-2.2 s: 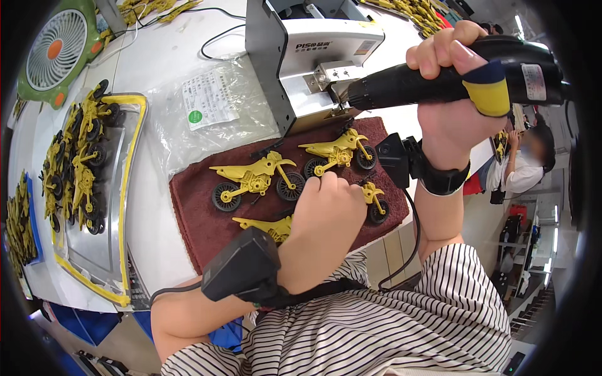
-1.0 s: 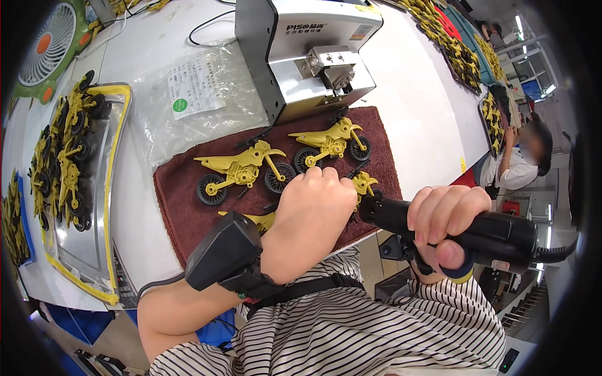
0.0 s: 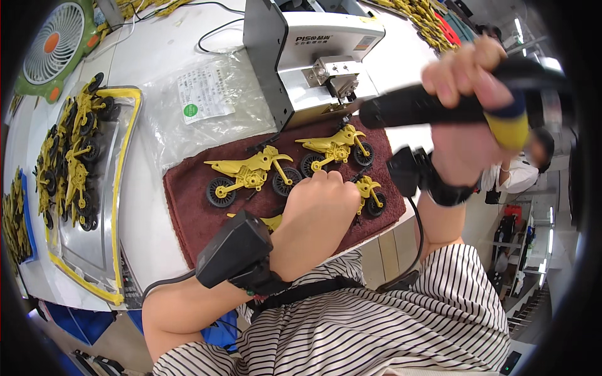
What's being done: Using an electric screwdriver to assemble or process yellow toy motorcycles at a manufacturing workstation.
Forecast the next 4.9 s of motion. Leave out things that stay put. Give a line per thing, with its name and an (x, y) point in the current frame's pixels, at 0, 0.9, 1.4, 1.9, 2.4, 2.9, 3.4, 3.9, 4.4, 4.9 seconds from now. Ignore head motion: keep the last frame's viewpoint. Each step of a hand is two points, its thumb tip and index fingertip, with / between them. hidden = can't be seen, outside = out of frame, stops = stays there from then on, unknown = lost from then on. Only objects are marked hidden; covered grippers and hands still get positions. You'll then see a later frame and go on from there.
black electric screwdriver: (466, 100) (461, 192) (477, 93) (481, 138) (473, 213) (468, 219) (501, 150) (465, 74) (450, 249) (430, 253)
right hand: (485, 87)/(485, 74) (454, 199)/(468, 175) (509, 86)/(506, 67) (507, 149)/(507, 125) (476, 224)/(484, 202) (460, 235)/(473, 212) (542, 170)/(545, 147) (477, 50)/(463, 33) (444, 291)/(462, 266) (409, 291)/(428, 267)

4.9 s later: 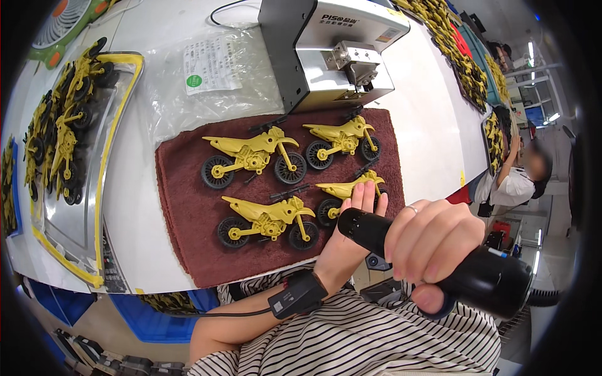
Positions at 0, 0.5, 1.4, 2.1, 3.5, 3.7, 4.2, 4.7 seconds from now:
black electric screwdriver: (437, 256) (501, 119) (458, 197) (482, 181) (374, 274) (379, 289) (389, 288) (491, 92)
left hand: (376, 225)/(382, 195) (365, 225)/(383, 195) (364, 230)/(372, 198) (363, 227)/(373, 195) (271, 237)/(267, 206) (273, 238)/(269, 206) stops
right hand: (413, 295)/(435, 270) (549, 138)/(550, 117) (451, 236)/(473, 185) (517, 206)/(521, 171) (370, 323)/(397, 290) (356, 335)/(379, 313) (391, 339)/(426, 315) (524, 83)/(517, 74)

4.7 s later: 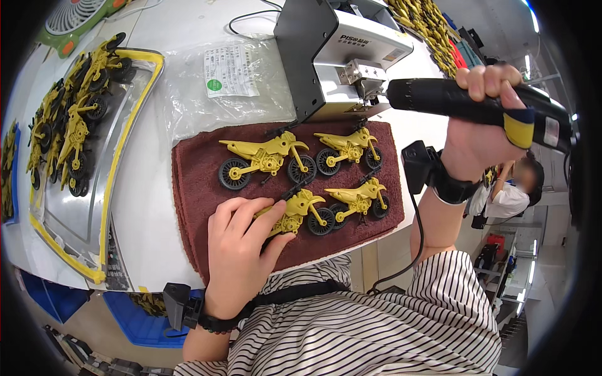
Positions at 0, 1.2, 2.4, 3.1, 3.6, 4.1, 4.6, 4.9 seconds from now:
black electric screwdriver: (482, 105) (441, 202) (479, 101) (446, 236) (430, 253) (437, 252) (438, 239) (451, 219)
right hand: (510, 96)/(505, 89) (480, 231)/(494, 189) (507, 90)/(502, 79) (450, 277)/(470, 243) (413, 294)/(431, 270) (424, 307)/(442, 283) (429, 293)/(454, 255) (482, 261)/(513, 210)

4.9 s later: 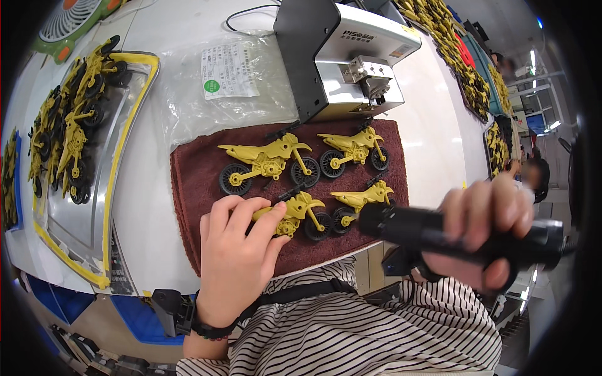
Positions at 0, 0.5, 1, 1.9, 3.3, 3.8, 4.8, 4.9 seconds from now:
black electric screwdriver: (463, 233) (494, 96) (443, 259) (341, 336) (378, 235) (373, 242) (492, 97) (493, 96)
left hand: (282, 240)/(281, 207) (339, 263)/(324, 213) (327, 251)/(316, 200) (324, 237)/(324, 196) (319, 252)/(319, 207) (321, 250)/(323, 215) (273, 180)/(268, 142) (270, 180)/(266, 144)
right hand: (491, 279)/(526, 227) (524, 82)/(521, 63) (475, 323)/(513, 272) (290, 363)/(308, 358) (383, 290)/(428, 210) (283, 278)/(321, 216) (504, 76)/(499, 71) (503, 75)/(497, 69)

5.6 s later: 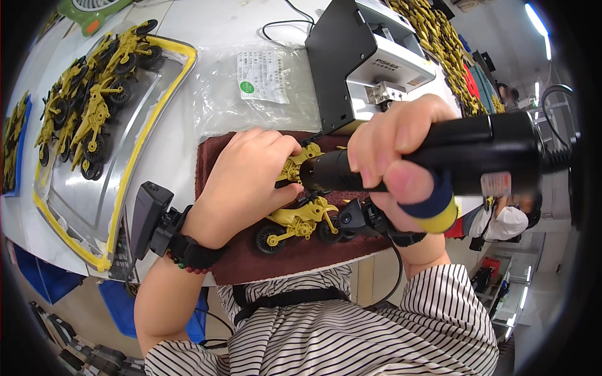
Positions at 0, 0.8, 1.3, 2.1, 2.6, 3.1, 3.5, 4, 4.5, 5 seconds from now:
black electric screwdriver: (425, 160) (500, 167) (486, 129) (434, 140) (484, 172) (486, 128) (475, 175) (483, 124) (460, 186) (444, 186)
right hand: (381, 170)/(408, 132) (543, 190)/(548, 167) (503, 122)/(502, 107) (390, 140)/(409, 108) (529, 195)/(536, 165) (505, 113)/(502, 106) (507, 180)/(509, 160) (503, 108)/(500, 99) (475, 201)/(486, 164) (426, 200)/(444, 166)

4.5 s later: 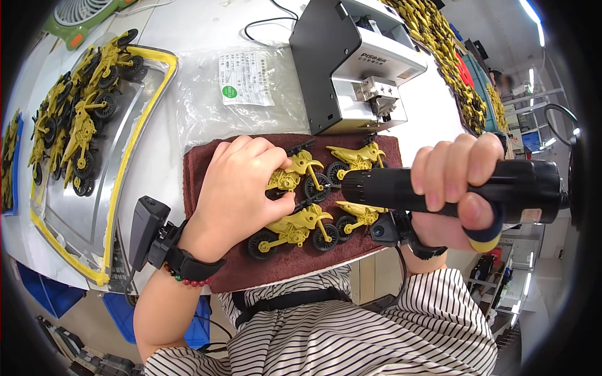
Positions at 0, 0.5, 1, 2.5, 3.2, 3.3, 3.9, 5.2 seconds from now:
black electric screwdriver: (453, 190) (436, 190) (441, 219) (383, 203) (457, 182) (473, 173) (482, 128) (379, 105)
left hand: (283, 193)/(279, 168) (284, 195)/(280, 171) (286, 195)/(282, 169) (339, 220)/(330, 176) (347, 229)/(321, 170) (348, 230)/(324, 170) (345, 231)/(322, 171) (346, 228)/(327, 175)
right hand: (470, 207)/(483, 164) (416, 207)/(436, 168) (430, 256)/(456, 214) (341, 229)/(378, 168) (511, 205)/(518, 172) (523, 190)/(527, 161) (504, 117)/(501, 106) (300, 131)/(323, 92)

